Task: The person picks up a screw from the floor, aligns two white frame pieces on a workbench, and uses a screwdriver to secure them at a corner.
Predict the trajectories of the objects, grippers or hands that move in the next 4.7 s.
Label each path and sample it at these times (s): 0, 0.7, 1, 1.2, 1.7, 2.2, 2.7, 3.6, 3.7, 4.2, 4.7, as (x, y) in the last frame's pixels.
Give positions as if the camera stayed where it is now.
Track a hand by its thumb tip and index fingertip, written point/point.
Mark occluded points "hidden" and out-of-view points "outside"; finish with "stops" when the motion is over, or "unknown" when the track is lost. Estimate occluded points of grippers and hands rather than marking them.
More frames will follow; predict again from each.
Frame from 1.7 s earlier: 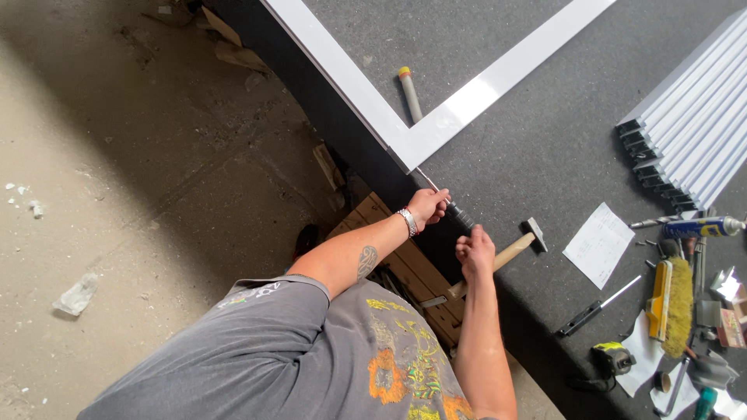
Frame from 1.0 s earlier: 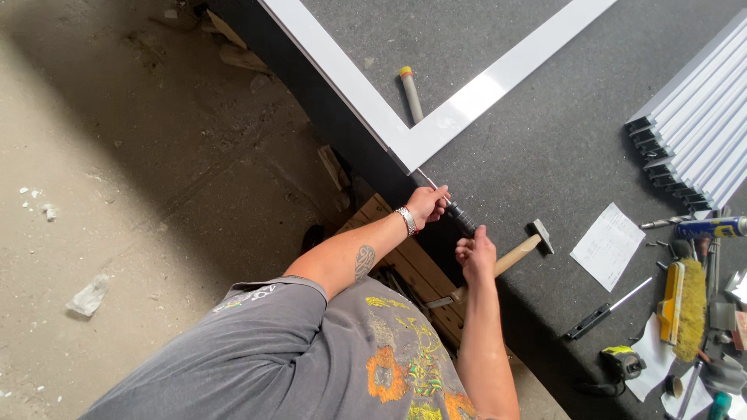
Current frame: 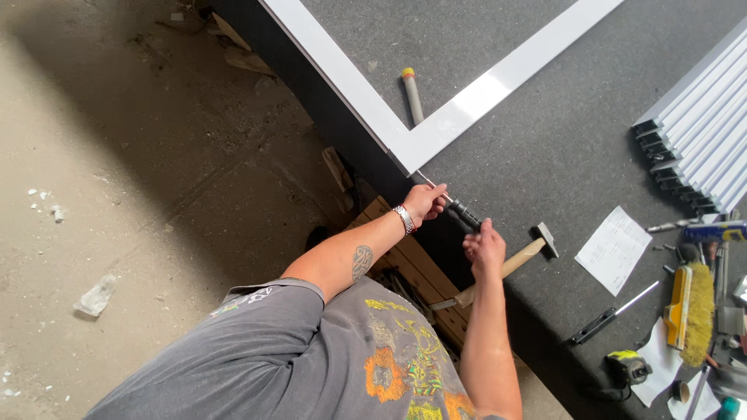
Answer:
black-handled screwdriver: (455, 207) (451, 209) (450, 203) (451, 204) (447, 203) (445, 201) (442, 201) (434, 201) stops
white rectangular frame: (410, 152) (409, 155) (408, 150) (408, 150) (408, 147) (403, 145) (401, 143) (398, 140) stops
left hand: (444, 184)/(446, 194) (387, 136)/(376, 144) (390, 138)/(378, 143) (390, 139)/(378, 143) (392, 136)/(383, 140) (390, 131)/(384, 136) (387, 127)/(382, 135) (385, 124)/(379, 132) stops
right hand: (486, 219)/(481, 221) (472, 222)/(474, 218) (470, 220)/(471, 216) (471, 221)/(473, 215) (454, 223)/(470, 207) (457, 223)/(469, 210) (453, 221)/(464, 209) (440, 221)/(451, 205) (440, 232)/(447, 223) (444, 207)/(438, 215) (433, 207)/(444, 207)

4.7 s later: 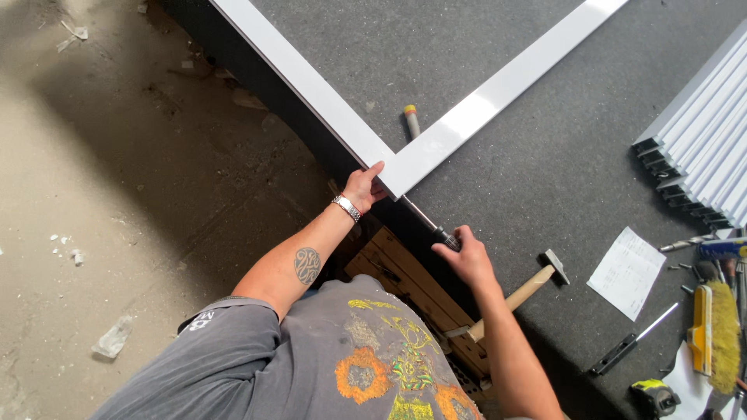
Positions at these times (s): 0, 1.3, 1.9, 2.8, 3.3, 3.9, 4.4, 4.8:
left hand: (386, 162)/(381, 168) (388, 165)/(384, 172) (384, 164)/(380, 170) (383, 165)/(379, 171) (383, 166)/(379, 172) (383, 167)/(379, 172) (382, 165)/(379, 170) (365, 159)/(376, 170)
right hand: (440, 242)/(452, 240) (436, 239)/(452, 231) (435, 231)/(436, 245) (430, 235)/(435, 245) (430, 232)/(437, 246) (435, 229)/(436, 241) (430, 229)/(432, 242) (435, 233)/(444, 221)

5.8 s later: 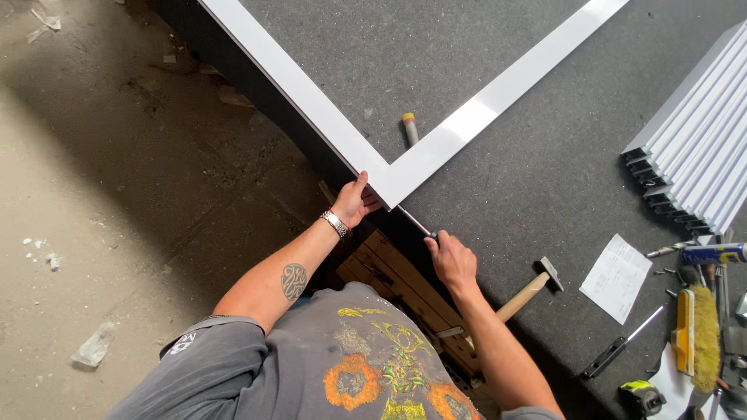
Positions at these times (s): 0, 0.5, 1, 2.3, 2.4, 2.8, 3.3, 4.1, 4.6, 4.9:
right hand: (425, 237)/(436, 240) (426, 243)/(436, 240) (422, 242)/(437, 231) (424, 233)/(425, 245) (428, 224)/(424, 246) (417, 242)/(427, 234) (422, 237)/(436, 221) (425, 224)/(421, 246) (422, 228)/(425, 242) (418, 242)/(435, 234)

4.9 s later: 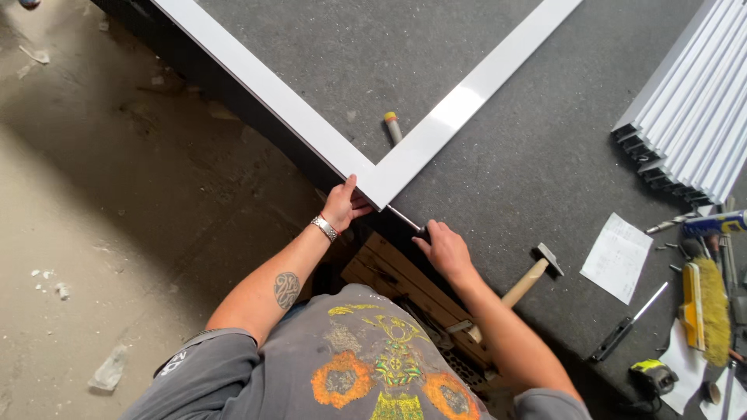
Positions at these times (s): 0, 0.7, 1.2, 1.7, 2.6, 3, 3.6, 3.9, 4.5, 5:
right hand: (415, 242)/(432, 233) (420, 240)/(435, 229) (417, 246)/(427, 240) (418, 236)/(421, 248) (418, 238)/(432, 233) (414, 242)/(426, 239) (408, 237)/(427, 233) (407, 233)/(417, 246) (411, 237)/(422, 234) (408, 242)/(421, 244)

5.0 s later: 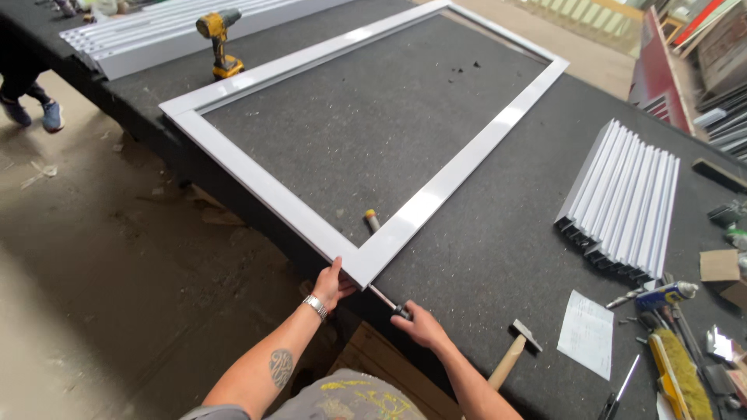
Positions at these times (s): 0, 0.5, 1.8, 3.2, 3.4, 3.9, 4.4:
left hand: (339, 257)/(351, 266) (343, 256)/(343, 263) (336, 255)/(337, 262) (339, 256)/(338, 263) (339, 256)/(340, 263) (339, 285)/(340, 275) (344, 276)/(334, 273)
right hand: (393, 318)/(406, 319) (397, 304)/(398, 323) (384, 313)/(390, 313) (387, 313)/(397, 308) (390, 300)/(395, 318) (393, 302)/(395, 320) (391, 307)/(394, 322)

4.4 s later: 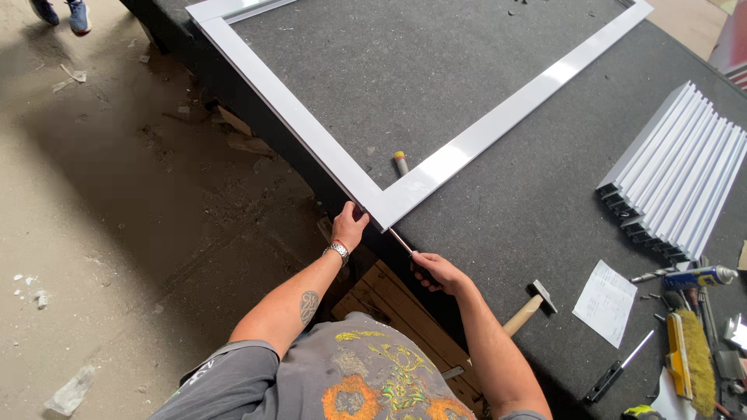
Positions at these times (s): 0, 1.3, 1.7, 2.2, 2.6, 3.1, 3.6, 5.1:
left hand: (368, 215)/(358, 212) (373, 217)/(376, 214) (373, 217)/(377, 214) (354, 204)/(355, 205) (373, 197)/(362, 200) (371, 198)/(360, 202) (386, 242)/(387, 242) (365, 206)/(361, 211)
right hand: (412, 252)/(413, 266) (410, 260)/(418, 251) (410, 254)/(411, 265) (405, 265)/(409, 261) (404, 262)/(419, 261) (405, 264)/(414, 265) (412, 271)/(421, 273) (405, 262)/(412, 256)

